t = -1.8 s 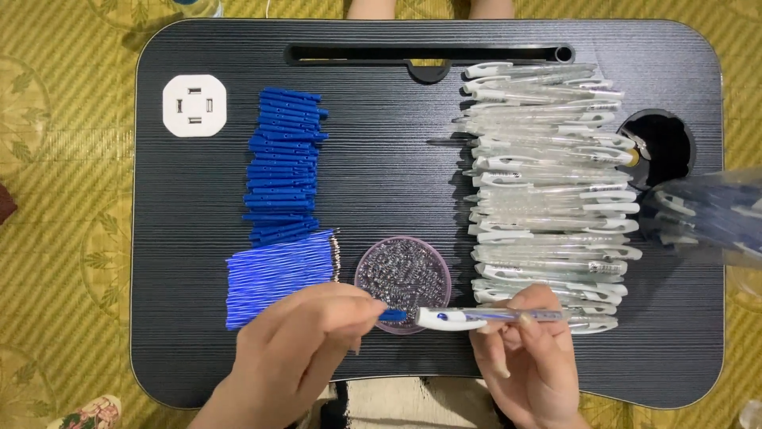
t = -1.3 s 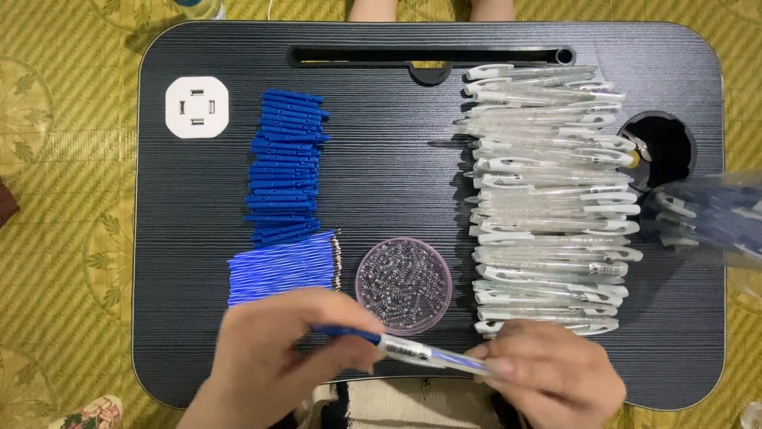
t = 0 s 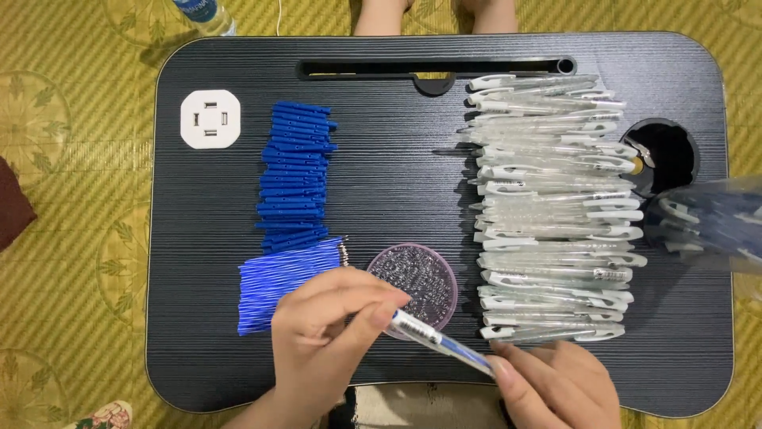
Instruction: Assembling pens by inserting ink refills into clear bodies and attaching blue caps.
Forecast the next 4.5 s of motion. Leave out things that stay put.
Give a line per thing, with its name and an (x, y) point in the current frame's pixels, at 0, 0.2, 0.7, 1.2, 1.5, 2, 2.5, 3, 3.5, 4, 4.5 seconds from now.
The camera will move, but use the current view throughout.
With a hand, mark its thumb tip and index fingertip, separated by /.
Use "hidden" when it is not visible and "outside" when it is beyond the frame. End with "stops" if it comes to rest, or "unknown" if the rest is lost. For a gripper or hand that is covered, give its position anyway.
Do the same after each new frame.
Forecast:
clear pen barrel with white clip: (458, 350) (458, 348) (456, 355) (472, 372) (483, 352) hidden hidden hidden hidden hidden hidden
clear pen barrel with white clip: (557, 337) (557, 337) (557, 337) (557, 337) (557, 337) (557, 337) (557, 337) (554, 350) (598, 385) (507, 315) (490, 345)
blue pen cap: (388, 313) (387, 317) (383, 328) (379, 338) (376, 346) hidden hidden hidden hidden hidden hidden
left hand: (394, 314)/(404, 307) (392, 307)/(396, 309) (382, 309)/(359, 355) (411, 372)/(380, 367) (403, 361)/(373, 348) (376, 407)/(401, 309) (390, 392)/(404, 304) (399, 300)/(408, 287) (417, 290)/(417, 284) (409, 300)/(407, 283) (412, 300)/(407, 295)
right hand: (490, 371)/(496, 357) (489, 369)/(492, 359) (480, 362)/(487, 351) (492, 349)/(484, 386) (526, 357)/(524, 347) unknown

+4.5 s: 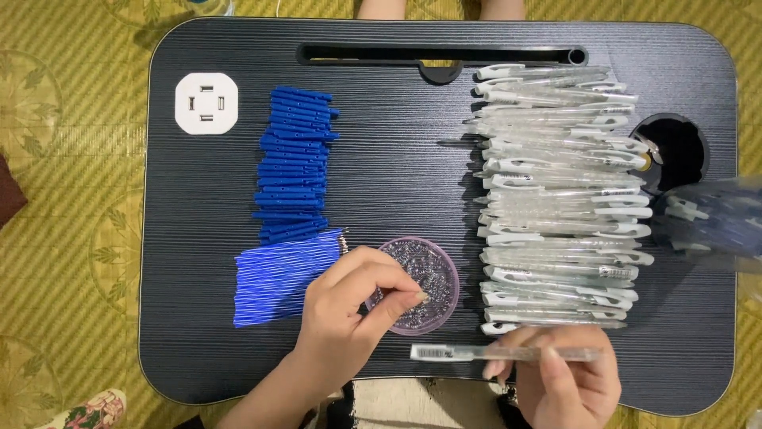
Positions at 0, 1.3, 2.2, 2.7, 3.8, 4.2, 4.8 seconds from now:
clear pen barrel with white clip: (506, 353) (524, 322) (623, 359) (598, 353) (550, 306) (549, 305) (521, 322)
blue ink refill: hidden hidden (297, 238) (296, 240) (302, 243) (303, 243) (364, 338)
small metal spring: (425, 297) (414, 286) hidden hidden hidden hidden hidden
left hand: (417, 299)/(412, 294) (415, 292)/(403, 297) (257, 261)/(248, 249) (256, 261)/(252, 258) (330, 245)/(321, 236) (329, 258)/(327, 253) (415, 348)/(402, 337)
right hand: (546, 349)/(548, 340) (571, 336)/(569, 327) (605, 300)/(595, 313) (584, 292)/(576, 296) (589, 304)/(574, 302) (586, 304)/(573, 302) (549, 315)/(537, 310)

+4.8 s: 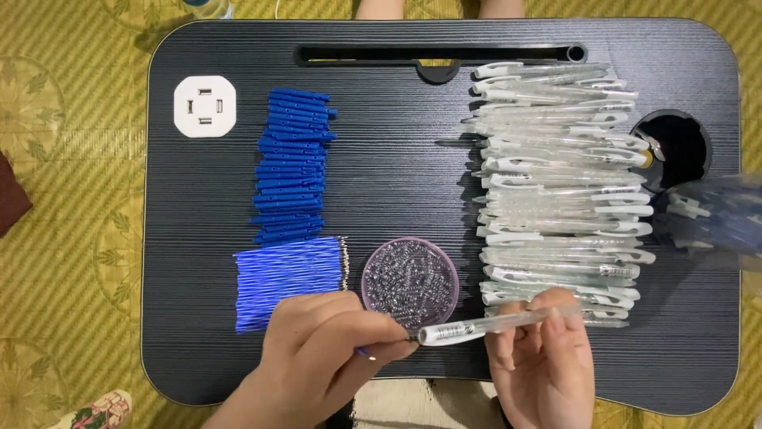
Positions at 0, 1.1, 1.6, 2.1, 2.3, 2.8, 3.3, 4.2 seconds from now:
clear pen barrel with white clip: (500, 323) (493, 332) (537, 322) (512, 303) (503, 301) (514, 316) (515, 319) (453, 365)
blue pen cap: hidden (289, 239) (286, 239) (286, 245) (350, 307) (379, 307) (383, 312) (374, 350)
blue ink refill: (361, 340) (458, 332) (537, 322) (518, 302) (515, 301) (530, 316) (534, 320) (464, 367)
left hand: (412, 350)/(398, 339) (406, 349)/(436, 298) (261, 253)/(257, 243) (261, 269)/(260, 254) (311, 316)/(313, 299) (341, 329)/(346, 318) (341, 328)/(346, 317) (347, 360)/(349, 346)
right hand: (548, 316)/(535, 311) (540, 333)/(534, 319) (563, 301)/(550, 293) (564, 298)/(552, 292) (550, 302)/(539, 296) (568, 322)/(560, 311) (564, 324)/(561, 312) (498, 380)/(504, 368)

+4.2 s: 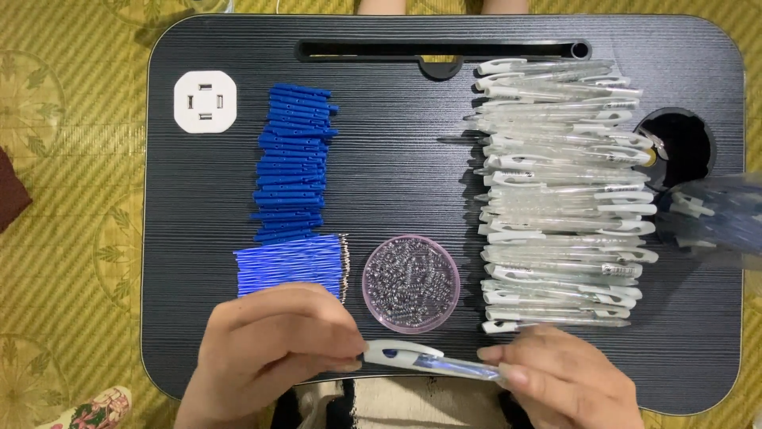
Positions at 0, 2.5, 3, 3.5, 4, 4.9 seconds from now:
clear pen barrel with white clip: (556, 323) (556, 323) (556, 323) (554, 327) (544, 344) (501, 319)

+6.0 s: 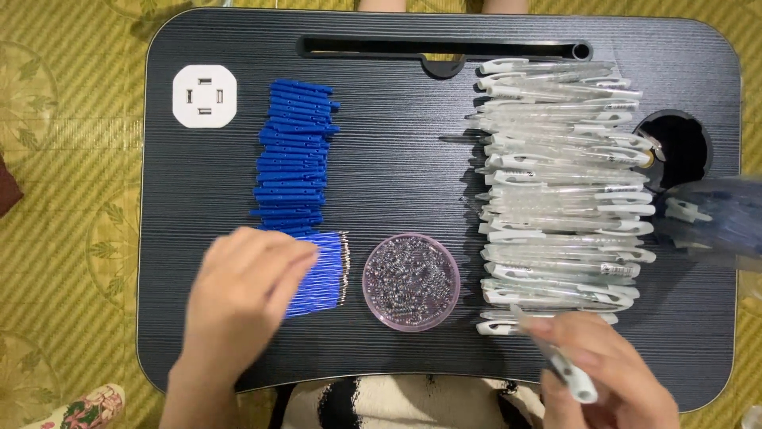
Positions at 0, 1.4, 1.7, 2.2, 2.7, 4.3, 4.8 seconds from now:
clear pen barrel with white clip: (557, 357) (489, 323) (515, 335) (522, 344) (512, 329) (670, 376) hidden
blue pen cap: hidden (288, 234) (288, 234) (288, 235) (357, 281) hidden hidden
blue ink refill: hidden (408, 327) (469, 388) hidden hidden hidden hidden
left hand: (315, 267)/(324, 252) (382, 350)/(391, 325) (350, 347)/(311, 261) (279, 237)/(274, 225) (309, 286)/(323, 265) (466, 236)/(469, 218) (461, 214)/(454, 201)
right hand: (532, 372)/(563, 347) (438, 329)/(442, 309) (499, 354)/(497, 330) (510, 352)/(527, 332) (483, 336)/(494, 322) (649, 383)/(623, 332) unknown

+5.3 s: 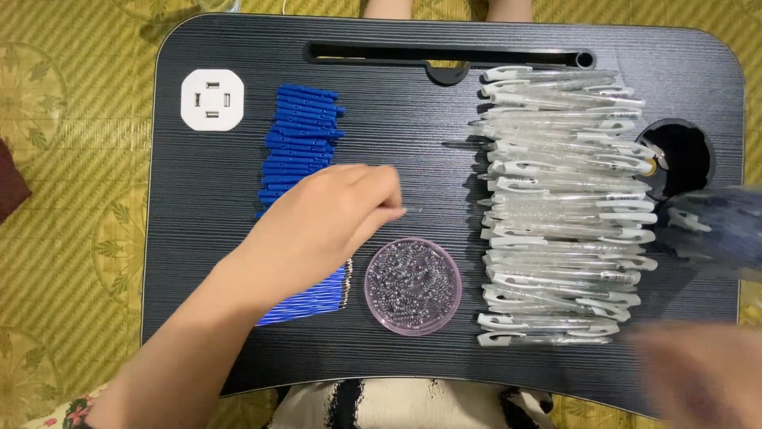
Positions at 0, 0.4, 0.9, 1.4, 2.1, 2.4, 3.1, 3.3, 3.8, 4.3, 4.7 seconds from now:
clear pen barrel with white clip: (545, 340) (537, 344) (519, 340) (507, 338) (501, 342) (494, 343) (515, 342) (500, 325) (492, 307) (505, 354) (505, 345)
blue ink refill: hidden hidden hidden hidden hidden hidden (300, 243) (301, 244) (380, 306) hidden hidden
small metal spring: (412, 211) (391, 279) (439, 328) (437, 332) (430, 330) hidden hidden hidden hidden hidden hidden
left hand: (399, 217)/(386, 214) (377, 288)/(381, 276) (417, 339)/(426, 328) (420, 345)/(425, 334) (408, 354)/(423, 338) (425, 359)/(411, 331) (257, 261)/(254, 257) (251, 265)/(248, 256) (321, 310)/(323, 317) (257, 243)/(247, 214) (249, 247)/(245, 238)

